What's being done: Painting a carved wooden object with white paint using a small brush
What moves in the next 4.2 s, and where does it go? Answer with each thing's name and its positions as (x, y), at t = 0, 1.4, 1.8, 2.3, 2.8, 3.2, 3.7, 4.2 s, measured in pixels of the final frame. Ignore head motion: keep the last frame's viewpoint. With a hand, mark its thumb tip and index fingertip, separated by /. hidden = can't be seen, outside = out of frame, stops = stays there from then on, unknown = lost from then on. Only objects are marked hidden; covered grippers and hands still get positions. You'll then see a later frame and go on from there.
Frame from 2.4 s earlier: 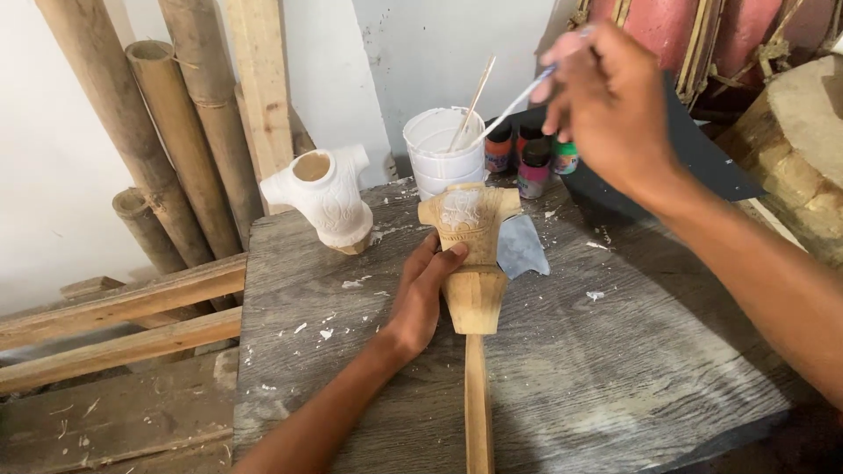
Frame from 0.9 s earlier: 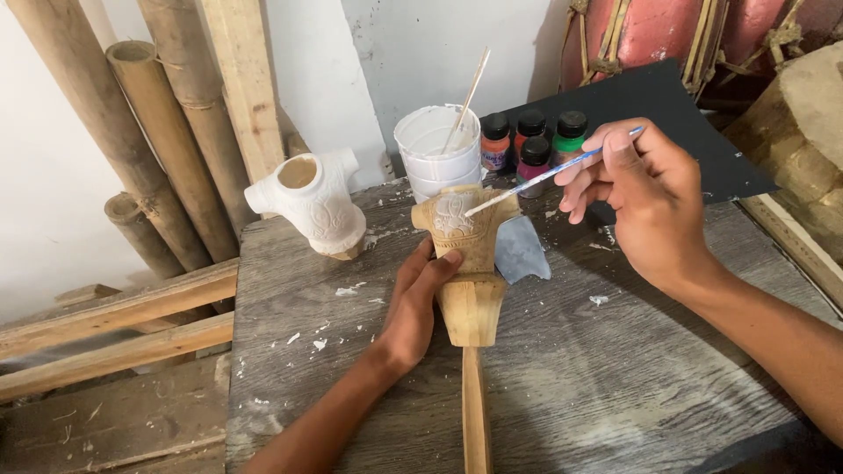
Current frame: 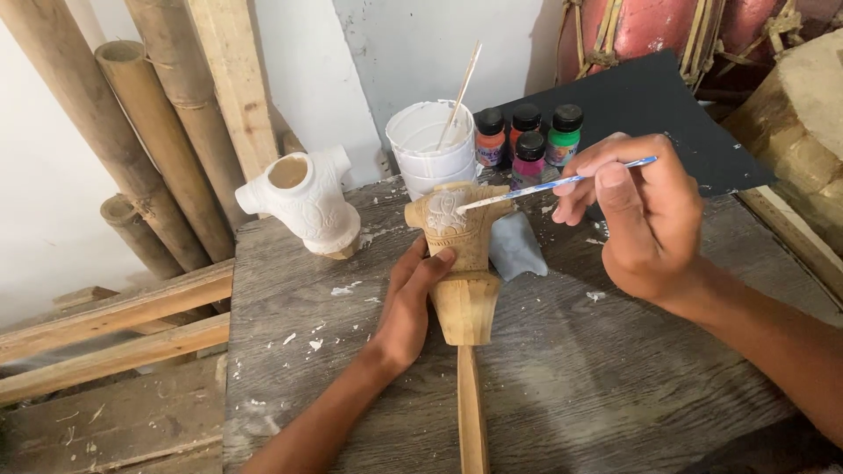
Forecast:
small blue-handled paintbrush: (557, 183) (531, 247) (578, 185) (573, 173) (570, 170) (568, 179) (567, 174) (574, 178)
right hand: (613, 173)/(591, 172) (568, 290)/(538, 268) (598, 188)/(570, 184) (601, 158)/(577, 175) (595, 160)/(572, 172) (591, 173)/(566, 181) (592, 165)/(568, 177) (600, 169)/(575, 180)

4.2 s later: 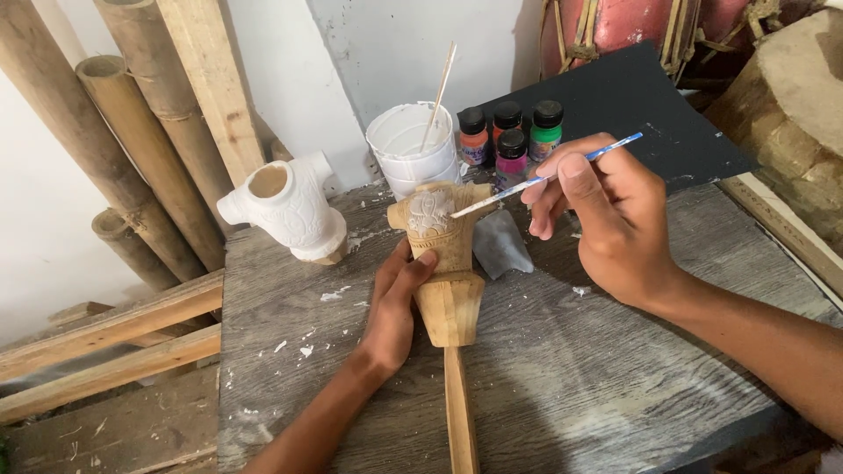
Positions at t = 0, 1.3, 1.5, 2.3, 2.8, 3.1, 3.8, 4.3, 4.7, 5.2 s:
small blue-handled paintbrush: (547, 175) (541, 176) (538, 180) (545, 183) (545, 186) (547, 181) (545, 181) (546, 180) (544, 183) (544, 202)
right hand: (570, 165)/(549, 177) (566, 170)/(542, 178) (564, 175)/(538, 181) (573, 173)/(545, 187) (572, 178)/(547, 189) (572, 172)/(546, 184) (569, 176)/(545, 187) (568, 174)/(545, 184) (566, 177)/(539, 188) (563, 200)/(534, 204)

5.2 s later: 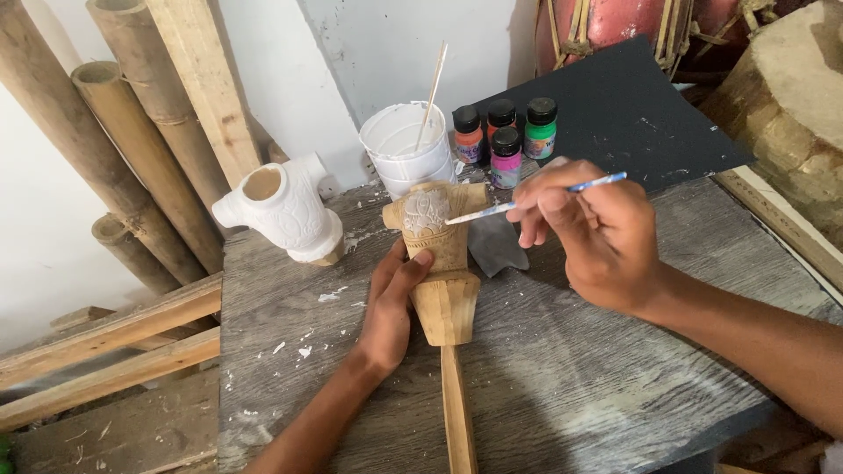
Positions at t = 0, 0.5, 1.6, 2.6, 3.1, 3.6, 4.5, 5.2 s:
small blue-handled paintbrush: (535, 200) (533, 183) (535, 190) (535, 187) (531, 184) (525, 176) (529, 187) (528, 189)
right hand: (553, 198)/(525, 202) (554, 183)/(528, 188) (555, 185)/(530, 194) (557, 187)/(529, 189) (552, 181)/(526, 188) (546, 173)/(518, 182) (552, 186)/(525, 189) (548, 184)/(525, 189)

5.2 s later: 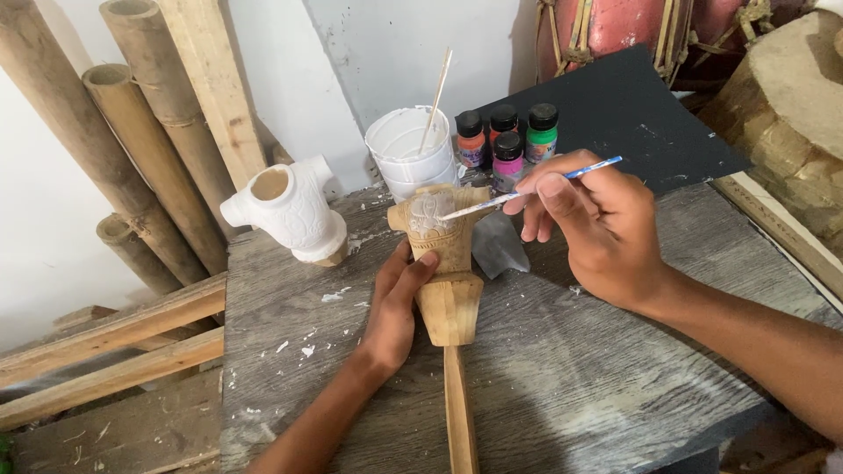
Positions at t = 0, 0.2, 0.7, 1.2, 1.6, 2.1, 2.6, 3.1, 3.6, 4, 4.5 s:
left hand: (430, 255)/(446, 232) (429, 255)/(447, 239) (428, 255)/(447, 237) (419, 252)/(443, 250) (418, 246)/(447, 258) (430, 260)/(450, 248) (433, 264)/(456, 254) (428, 256)/(445, 261) stops

